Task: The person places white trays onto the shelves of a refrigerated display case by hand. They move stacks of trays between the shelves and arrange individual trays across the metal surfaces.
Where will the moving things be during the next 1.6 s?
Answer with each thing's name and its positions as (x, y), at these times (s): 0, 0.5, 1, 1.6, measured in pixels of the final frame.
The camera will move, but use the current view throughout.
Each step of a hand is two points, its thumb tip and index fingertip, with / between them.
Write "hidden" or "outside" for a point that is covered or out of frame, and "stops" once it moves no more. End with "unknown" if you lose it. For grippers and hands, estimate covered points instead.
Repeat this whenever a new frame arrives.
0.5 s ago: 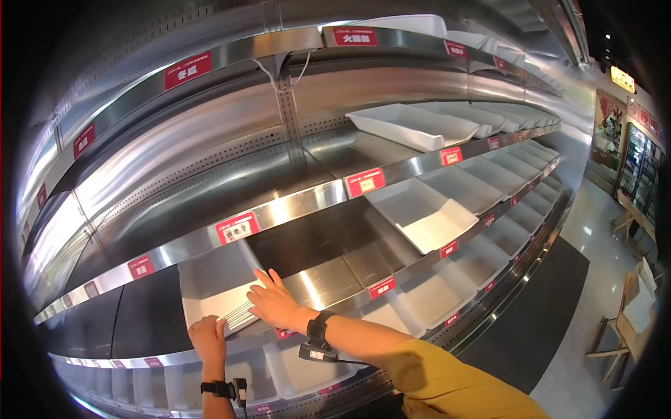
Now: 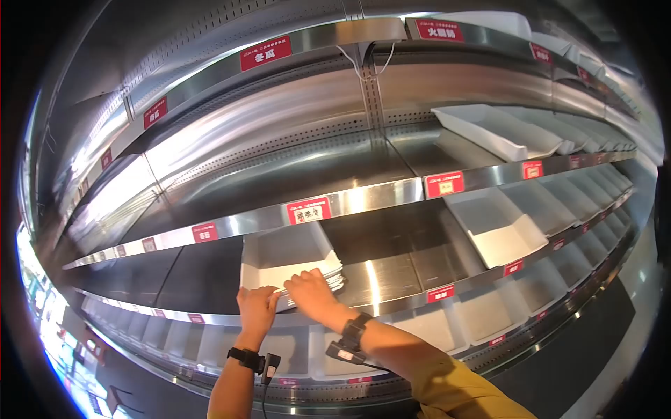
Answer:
stack of white trays: (289, 262) (283, 269) (296, 260) (270, 266)
left hand: (279, 297)/(275, 291) (250, 296)/(249, 287) (250, 258)/(254, 248) (240, 293)/(238, 271)
right hand: (291, 295)/(291, 289) (272, 322)/(268, 298) (354, 284)/(370, 268) (301, 268)/(308, 254)

